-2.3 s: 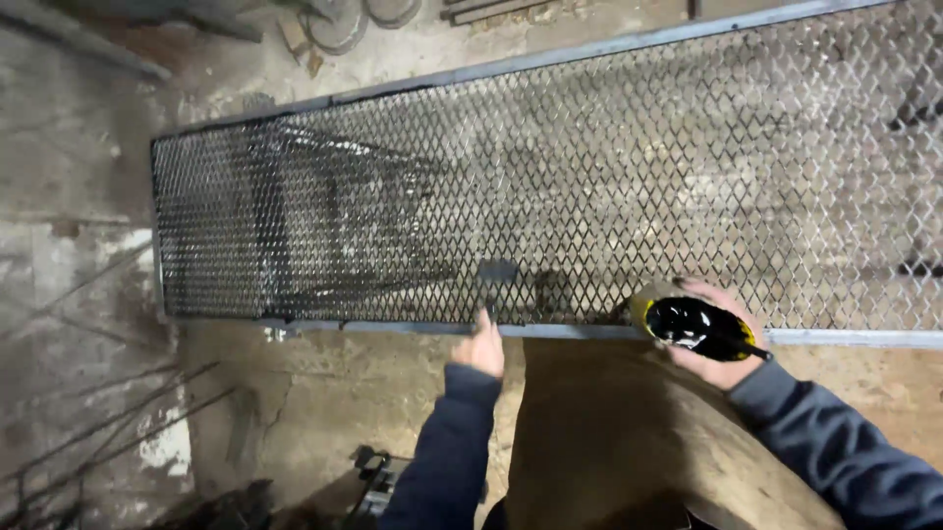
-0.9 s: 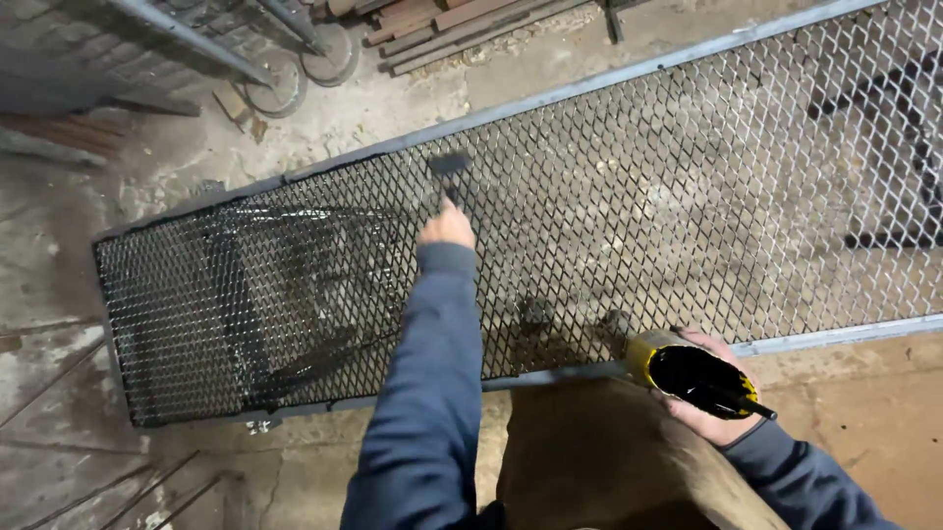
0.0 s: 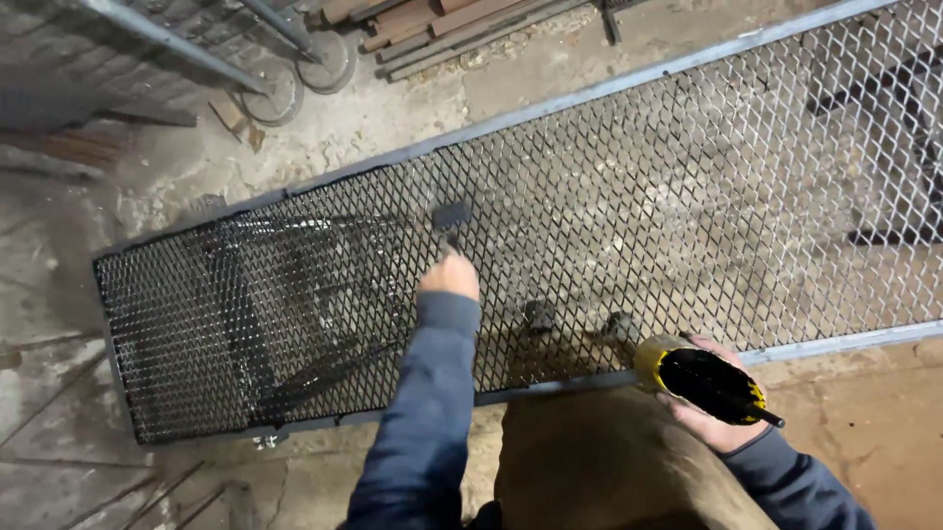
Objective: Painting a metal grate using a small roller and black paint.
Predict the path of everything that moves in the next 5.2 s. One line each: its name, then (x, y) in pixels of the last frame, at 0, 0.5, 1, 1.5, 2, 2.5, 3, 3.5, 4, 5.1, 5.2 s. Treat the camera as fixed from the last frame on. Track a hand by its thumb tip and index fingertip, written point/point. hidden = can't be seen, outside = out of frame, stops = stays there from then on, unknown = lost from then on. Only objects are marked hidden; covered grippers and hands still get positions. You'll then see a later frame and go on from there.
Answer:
small paint roller: (449, 224) (433, 184) (427, 165) (426, 170) (426, 223) (439, 240) (451, 181) (449, 262) (454, 303) (494, 275) (500, 281)
yellow container of black paint: (701, 380) (697, 383) (696, 378) (700, 377) (699, 374) (698, 372) (700, 378) (699, 380) (715, 383) (718, 380) (725, 383)
black-handled paintbrush: (753, 411) (751, 413) (748, 409) (755, 410) (753, 404) (754, 398) (755, 406) (751, 410) (767, 413) (773, 409) (780, 414)
left hand: (460, 257)/(454, 274) (430, 214)/(427, 220) (430, 203)/(426, 207) (426, 205)/(421, 211) (425, 264)/(416, 268) (444, 287)/(429, 271) (445, 226)/(434, 217) (439, 309)/(428, 289) (446, 358)/(436, 334) (492, 329)/(480, 309) (497, 336)/(484, 311)
right hand: (666, 405)/(673, 369) (667, 409)/(665, 380) (664, 405)/(672, 362) (666, 402)/(671, 370) (665, 404)/(667, 374) (665, 400)/(668, 368) (670, 408)/(676, 372) (677, 410)/(682, 368) (688, 410)/(704, 353) (693, 413)/(708, 346) (699, 411)/(712, 343)

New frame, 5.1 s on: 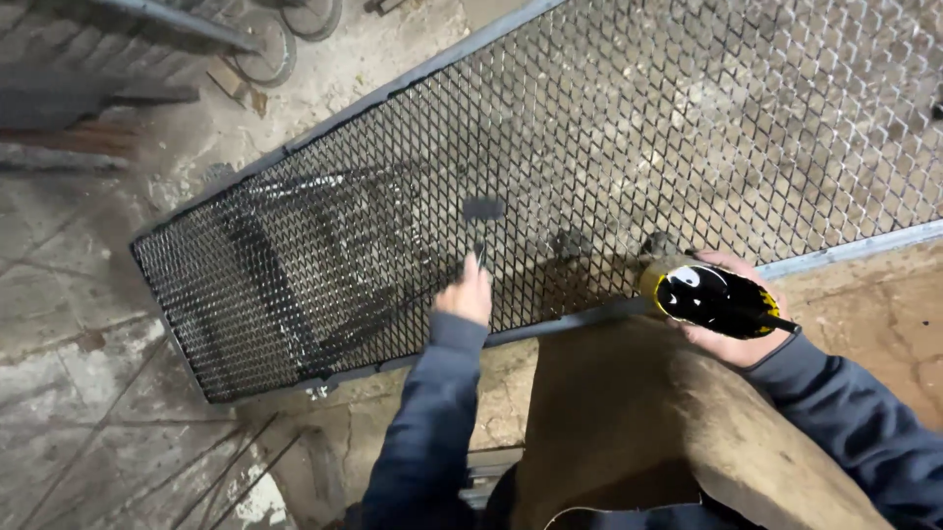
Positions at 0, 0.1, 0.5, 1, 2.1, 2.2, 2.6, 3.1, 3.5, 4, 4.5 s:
small paint roller: (480, 218) (488, 223) (490, 281) (489, 303) (446, 176) (459, 235) (457, 258) (442, 286) (483, 283) (568, 229) (808, 141)
yellow container of black paint: (707, 296) (712, 298) (709, 298) (711, 296) (728, 302) (730, 297) (723, 287) (802, 199) (766, 162) (729, 153) (729, 153)
black-handled paintbrush: (769, 319) (774, 324) (774, 321) (774, 319) (788, 329) (791, 324) (783, 315) (871, 220) (825, 174) (835, 184) (898, 141)
left hand: (484, 273)/(471, 255) (490, 280)/(475, 256) (487, 334)/(477, 313) (481, 359)/(472, 332) (463, 225)/(446, 213) (474, 287)/(457, 272) (471, 311)/(454, 293) (454, 342)/(438, 323) (489, 358)/(468, 329) (562, 321)/(539, 285) (720, 233)/(727, 191)
right hand: (684, 333)/(700, 262) (689, 331)/(702, 258) (688, 331)/(692, 271) (690, 331)/(697, 272) (701, 336)/(705, 289) (700, 331)/(705, 284) (693, 328)/(697, 282) (766, 228)/(787, 183) (753, 194)/(793, 127) (810, 225)/(888, 143) (903, 156)/(915, 128)

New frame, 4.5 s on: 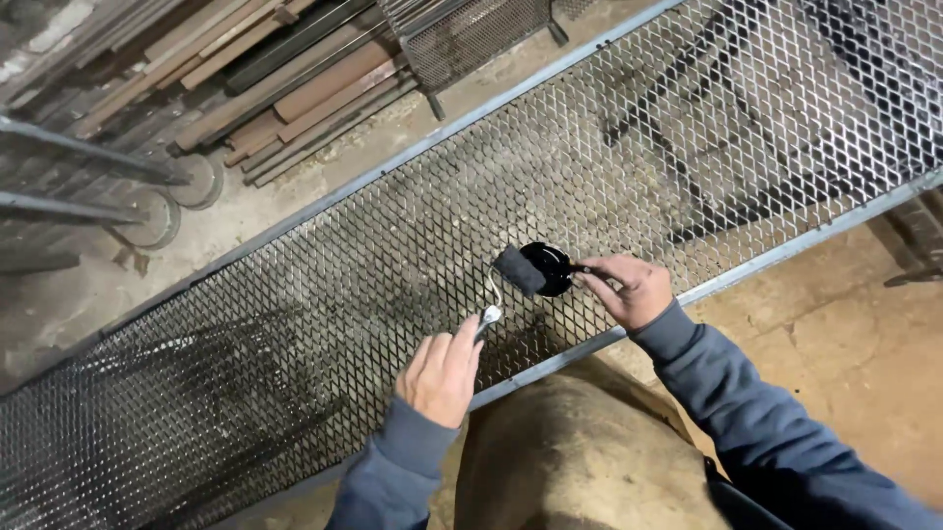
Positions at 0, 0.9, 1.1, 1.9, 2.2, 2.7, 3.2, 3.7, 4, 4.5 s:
small paint roller: (511, 278) (517, 241) (519, 238) stops
black-handled paintbrush: (576, 269) (578, 242) (579, 241) (579, 239) (578, 240) (576, 240) (576, 246) (573, 245) (574, 240) (571, 248)
left hand: (478, 344)/(470, 316) (505, 276)/(496, 259) (508, 273)/(501, 258) (500, 271)/(502, 251) (502, 268)/(502, 252) (505, 264)/(503, 255) (505, 265)/(504, 256) (504, 263)/(501, 260) (507, 264)/(503, 254) (512, 264)/(505, 256)
right hand: (582, 278)/(581, 262) (596, 259)/(595, 242) (598, 258)/(596, 242) (594, 256)/(592, 238) (595, 256)/(591, 239) (592, 256)/(589, 240) (596, 265)/(592, 245) (593, 264)/(589, 245) (595, 256)/(592, 240) (587, 266)/(583, 248)

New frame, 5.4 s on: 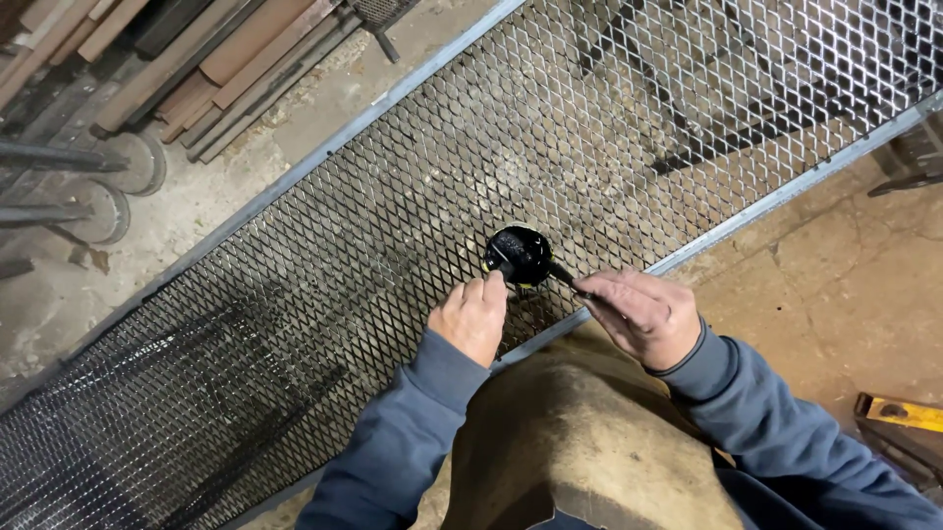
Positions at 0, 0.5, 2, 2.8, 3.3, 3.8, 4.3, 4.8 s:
small paint roller: (510, 255) (526, 254) (302, 316) (264, 240) (256, 234) (259, 231) (254, 247) (234, 258)
yellow container of black paint: (517, 258) (517, 258) (543, 243) (559, 227) stops
left hand: (502, 290)/(493, 285) (508, 290)/(506, 272) (329, 357)/(309, 347) (298, 286)/(275, 274) (285, 272)/(264, 262) (281, 275)/(262, 262) (287, 280)/(262, 273) (253, 287)/(243, 283)
right hand: (593, 296)/(585, 282) (597, 306)/(594, 288) (588, 271)/(576, 240) (681, 279)/(713, 256) (691, 366)/(699, 338) (690, 368)/(701, 347) (686, 356)/(694, 336) (680, 354)/(689, 335)

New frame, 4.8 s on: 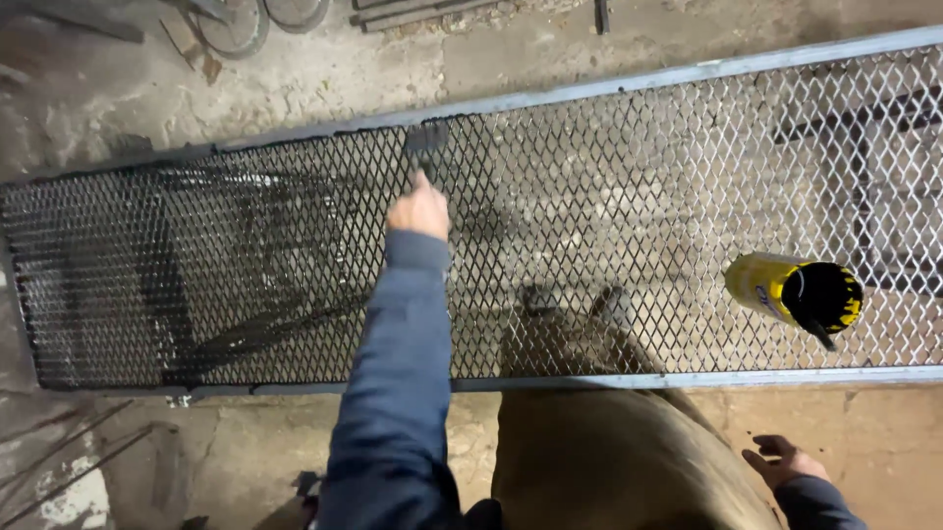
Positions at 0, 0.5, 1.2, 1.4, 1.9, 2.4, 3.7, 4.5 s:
small paint roller: (424, 146) (417, 132) (420, 207) (422, 258) (464, 228) (472, 149) (463, 309) (463, 342)
left hand: (428, 183)/(414, 172) (416, 180)/(403, 159) (411, 260)/(400, 232) (398, 313)/(397, 285) (466, 287)/(445, 254) (480, 209)/(460, 187) (470, 366)/(454, 339) (393, 378)/(426, 350)
right hand: (743, 452)/(756, 438) (735, 447)/(748, 433) (741, 436)/(754, 423) (742, 446)/(755, 432) (734, 444)/(748, 432) (735, 448)/(748, 437) (737, 435)/(749, 419) (711, 462)/(725, 450)

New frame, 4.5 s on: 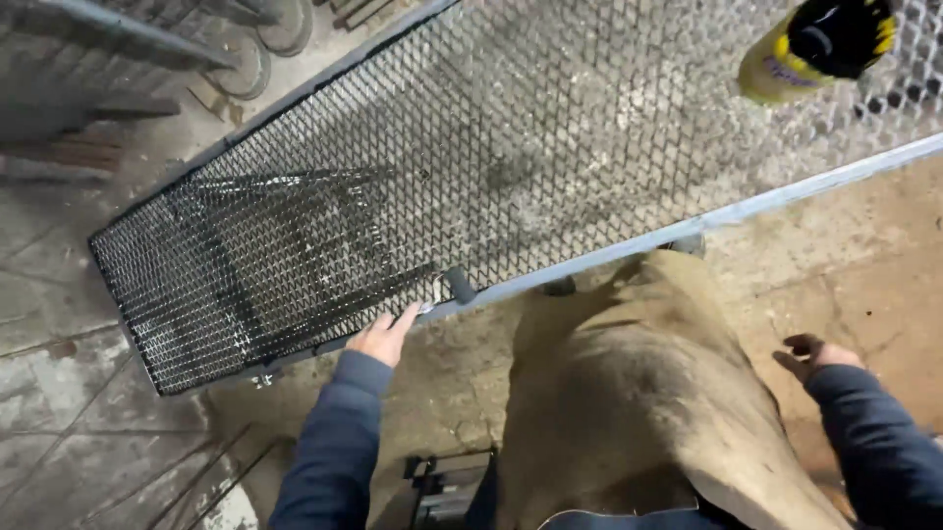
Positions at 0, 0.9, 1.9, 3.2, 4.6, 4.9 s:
small paint roller: (451, 290) (486, 276) (468, 203) (440, 174) (456, 170) (441, 53)
left hand: (393, 337)/(418, 305) (422, 316)/(454, 290) (463, 270)/(454, 234) (441, 223)/(428, 198) (459, 235)/(445, 209) (451, 104)/(436, 79)
right hand: (776, 360)/(792, 345) (749, 387)/(766, 378) (750, 376)/(766, 363) (750, 394)/(768, 385) (816, 326)/(831, 312) (816, 302)/(831, 290)

